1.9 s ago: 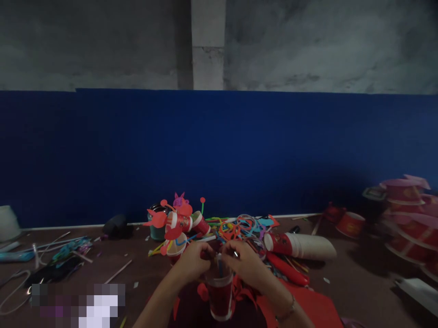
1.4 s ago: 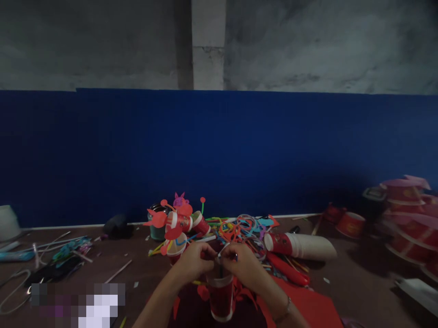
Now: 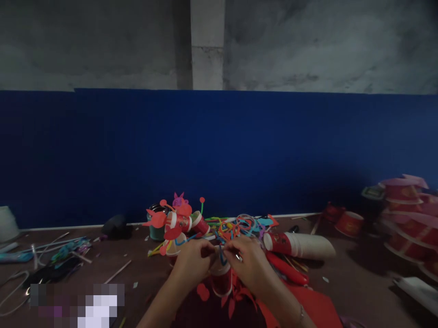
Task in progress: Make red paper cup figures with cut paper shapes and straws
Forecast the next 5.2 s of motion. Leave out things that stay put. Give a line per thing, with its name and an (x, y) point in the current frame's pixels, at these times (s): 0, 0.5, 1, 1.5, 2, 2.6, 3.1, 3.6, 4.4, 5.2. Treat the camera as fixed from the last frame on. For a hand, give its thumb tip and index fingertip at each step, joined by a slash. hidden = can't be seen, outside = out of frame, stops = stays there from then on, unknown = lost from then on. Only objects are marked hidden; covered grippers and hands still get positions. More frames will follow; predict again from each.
red paper cup figure with straws and round paper head: (221, 276) (219, 266) (218, 264) (218, 265) (219, 265) (225, 275) (228, 293) (232, 293) (238, 289) (233, 296)
left hand: (215, 255)/(217, 258) (212, 252)/(218, 256) (214, 254)/(220, 258) (215, 257)/(221, 258) (215, 257)/(220, 261) (215, 257)/(218, 257) (217, 270)/(225, 259) (224, 269)/(223, 260) (234, 276)/(234, 276) (218, 274)/(223, 277)
right hand: (226, 249)/(224, 254) (222, 250)/(220, 257) (225, 251)/(222, 260) (227, 252)/(223, 261) (227, 252)/(223, 261) (241, 239)/(239, 246) (222, 259)/(214, 259) (223, 256)/(219, 257) (226, 242)/(230, 240) (232, 245)/(226, 229)

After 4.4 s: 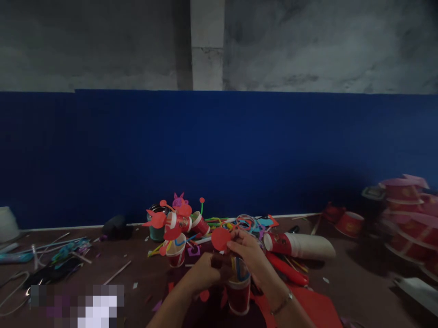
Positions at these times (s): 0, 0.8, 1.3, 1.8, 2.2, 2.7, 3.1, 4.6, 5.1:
red paper cup figure with straws and round paper head: (238, 290) (233, 296) (229, 290) (230, 292) (232, 295) (228, 287) (226, 274) hidden (229, 256)
left hand: (234, 277)/(234, 276) (218, 274)/(222, 277) (222, 274)/(224, 277) (224, 276)/(223, 277) (224, 279)/(227, 279) (225, 262)/(228, 258) (220, 248)/(218, 253) (223, 250)/(207, 219) (236, 283)/(234, 247)
right hand: (226, 243)/(230, 240) (232, 246)/(226, 229) (228, 251)/(218, 242) (229, 253)/(217, 245) (228, 254)/(216, 247) (230, 250)/(220, 241) (232, 262)/(228, 260) unknown

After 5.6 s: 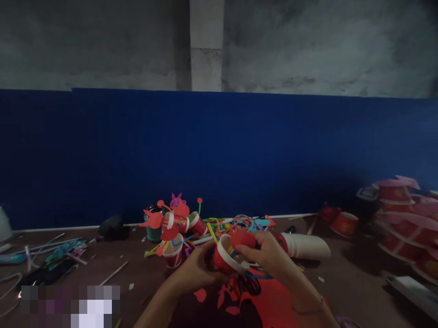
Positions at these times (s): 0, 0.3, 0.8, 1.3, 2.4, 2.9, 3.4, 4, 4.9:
red paper cup figure with straws and round paper head: (227, 256) (227, 257) (228, 259) (219, 249) outside outside outside stops
left hand: (230, 283)/(230, 243) (229, 286)/(230, 246) (231, 288)/(232, 248) (231, 257)/(219, 238) (201, 280)/(202, 271) (200, 276)/(197, 268) (186, 267)/(184, 265) (216, 280)/(226, 267) (217, 264)/(220, 250)
right hand: (236, 247)/(234, 250) (233, 251)/(233, 254) (233, 248)/(235, 252) (236, 232)/(231, 227) (218, 296)/(210, 284) (228, 301)/(215, 292) unknown

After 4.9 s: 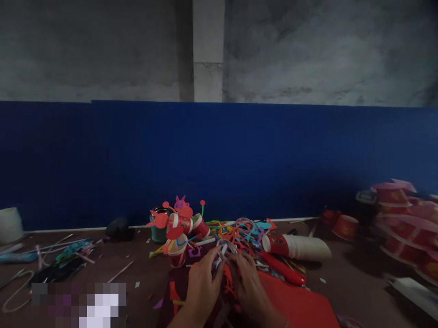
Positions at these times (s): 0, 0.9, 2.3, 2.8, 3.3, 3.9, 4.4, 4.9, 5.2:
roll of tape: (226, 252) (230, 253) (230, 255) (239, 248) (248, 253) (262, 260) stops
left hand: (221, 261)/(222, 248) (222, 264)/(226, 266) (222, 268)/(227, 268) (220, 258)/(222, 261) (217, 257)/(229, 263) (226, 265)/(231, 262) (221, 258)/(219, 242) (223, 264)/(224, 247) (224, 263)/(225, 249)
right hand: (232, 265)/(225, 262) (232, 269)/(224, 268) (230, 268)/(224, 269) (242, 252)/(237, 257) (236, 257)/(234, 258) (236, 260)/(234, 267) (231, 258)/(235, 270) (228, 261)/(231, 270) (228, 260)/(229, 270)

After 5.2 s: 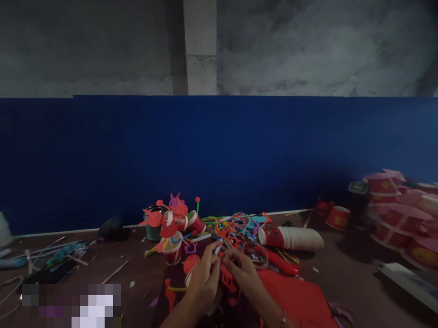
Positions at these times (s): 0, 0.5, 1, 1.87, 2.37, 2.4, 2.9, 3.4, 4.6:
left hand: (218, 259)/(220, 245) (219, 259)/(219, 243) (217, 254)/(217, 242) (219, 260)/(222, 245) (222, 262)/(223, 266) stops

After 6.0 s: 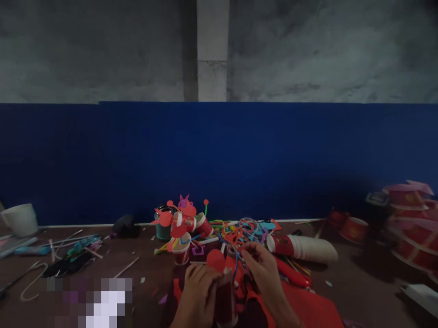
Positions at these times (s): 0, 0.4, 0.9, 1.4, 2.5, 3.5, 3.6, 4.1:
red paper cup figure with straws and round paper head: (224, 299) (234, 297) (234, 295) (233, 295) (209, 287) (199, 293) stops
left hand: (212, 285)/(222, 279) (225, 287)/(234, 287) (228, 291)/(237, 290) (229, 290)/(236, 289) (199, 264)/(208, 261) (212, 256)/(220, 255) (213, 258)/(224, 250) (218, 255)/(228, 245)
right hand: (242, 249)/(240, 250) (230, 244)/(226, 245) (228, 248)/(224, 248) (226, 251)/(223, 248) (235, 243)/(230, 243) (236, 296)/(231, 297) (235, 286)/(229, 288) (248, 248)/(243, 250)

